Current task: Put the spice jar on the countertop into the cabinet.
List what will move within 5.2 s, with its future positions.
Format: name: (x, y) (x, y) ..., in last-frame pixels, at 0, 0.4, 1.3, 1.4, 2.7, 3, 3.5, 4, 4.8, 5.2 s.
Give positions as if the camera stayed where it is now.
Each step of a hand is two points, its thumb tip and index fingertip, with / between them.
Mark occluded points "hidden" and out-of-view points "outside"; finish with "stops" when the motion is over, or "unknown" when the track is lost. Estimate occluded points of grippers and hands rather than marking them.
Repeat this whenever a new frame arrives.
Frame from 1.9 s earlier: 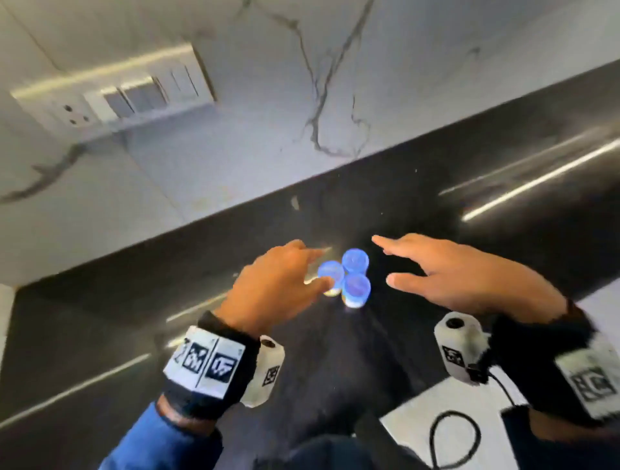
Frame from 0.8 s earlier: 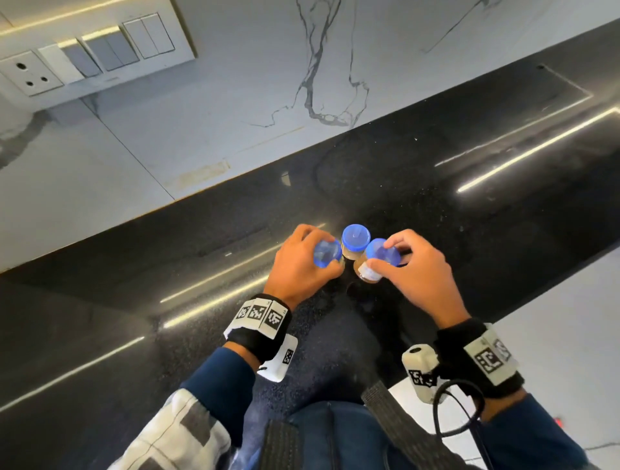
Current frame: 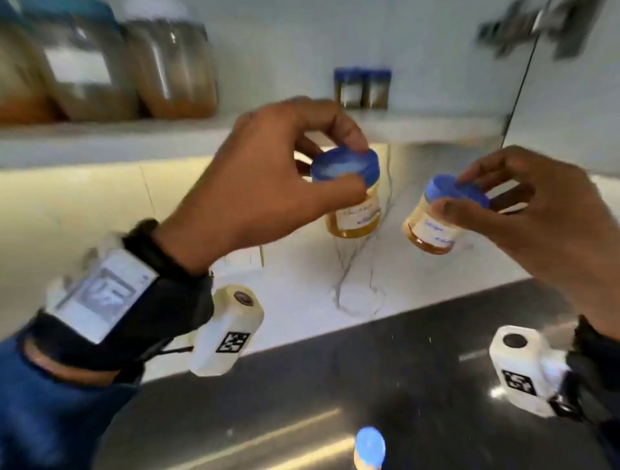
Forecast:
small blue-lidded jar of yellow spice: (348, 192) (351, 36) (348, 96) (351, 95) (358, 95) stops
small blue-lidded jar of orange-brown spice: (444, 214) (418, 40) (410, 92) (407, 92) (391, 95) stops
small blue-lidded jar of tan powder: (369, 449) (369, 449) (369, 449) (369, 449) (369, 449) (369, 449) (369, 449) (369, 449) (362, 449) (356, 419)
left hand: (361, 180)/(365, 157) outside (350, 49)/(369, 55) (350, 52)/(373, 55) (346, 65)/(363, 50) outside (411, 250)/(412, 226) (344, 456)/(343, 444) outside/(345, 430) (365, 450)/(355, 397)
right hand: (434, 204)/(459, 187) (401, 9)/(425, 0) (415, 67)/(410, 60) (418, 63)/(409, 62) (409, 65)/(404, 55) (420, 35)/(405, 36) (430, 288)/(409, 226) outside/(369, 411) (357, 463)/(360, 426) (350, 439)/(353, 392)

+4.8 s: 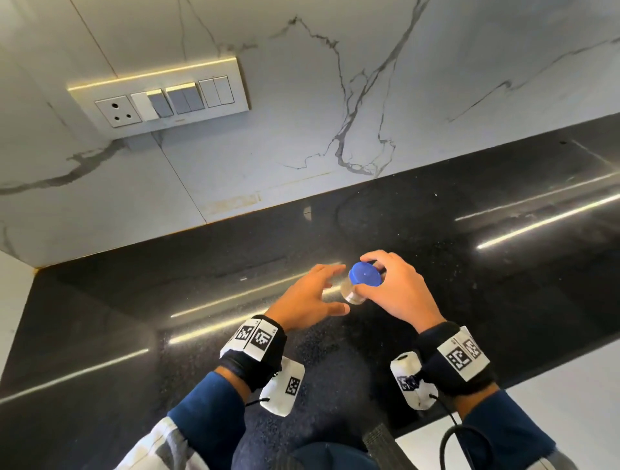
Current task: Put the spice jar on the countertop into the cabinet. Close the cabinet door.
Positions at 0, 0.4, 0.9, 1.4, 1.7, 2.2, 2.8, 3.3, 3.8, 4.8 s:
small blue-lidded jar of tan powder: (361, 282) (358, 256) (364, 206) (358, 123) hidden outside outside outside outside outside
left hand: (349, 310)/(346, 268) (366, 279)/(359, 237) (349, 208)/(360, 184) (324, 141)/(322, 89) unknown
right hand: (356, 291)/(361, 264) (353, 269)/(357, 231) (360, 191)/(353, 146) (365, 138)/(354, 73) unknown

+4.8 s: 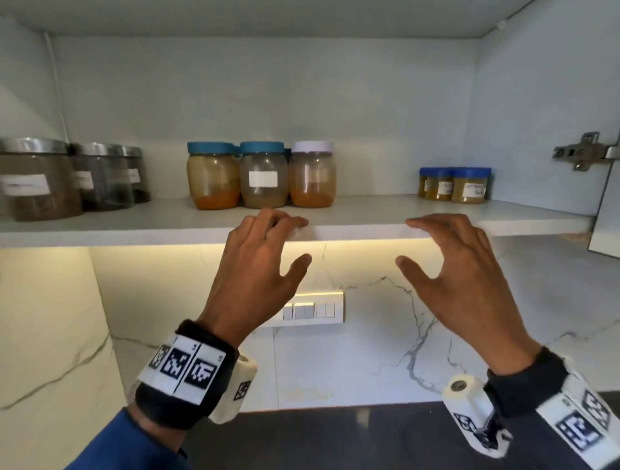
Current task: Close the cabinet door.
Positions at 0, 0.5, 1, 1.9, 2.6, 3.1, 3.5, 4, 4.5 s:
brown cabinet door with QR code sheet: (608, 208) (608, 208) (608, 208) hidden hidden outside (496, 18) (426, 56) (391, 88)
left hand: (307, 259)/(302, 226) (342, 278)/(341, 240) (607, 375)/(608, 314) unknown
right hand: (402, 263)/(409, 224) (420, 281)/(430, 232) outside unknown

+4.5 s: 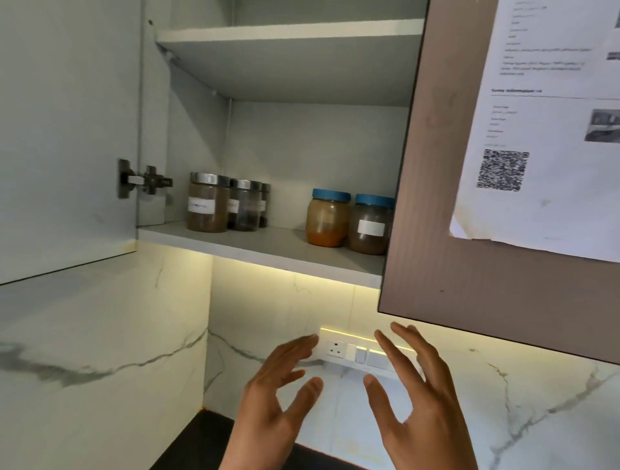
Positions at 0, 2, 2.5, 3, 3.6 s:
brown cabinet door with figure drawing: (66, 131) (181, 125) (250, 168) (273, 162) (261, 149)
left hand: (328, 380)/(326, 337) (147, 464)/(145, 373) (266, 399)/(282, 339) (323, 350)/(336, 300) (330, 347)/(342, 299)

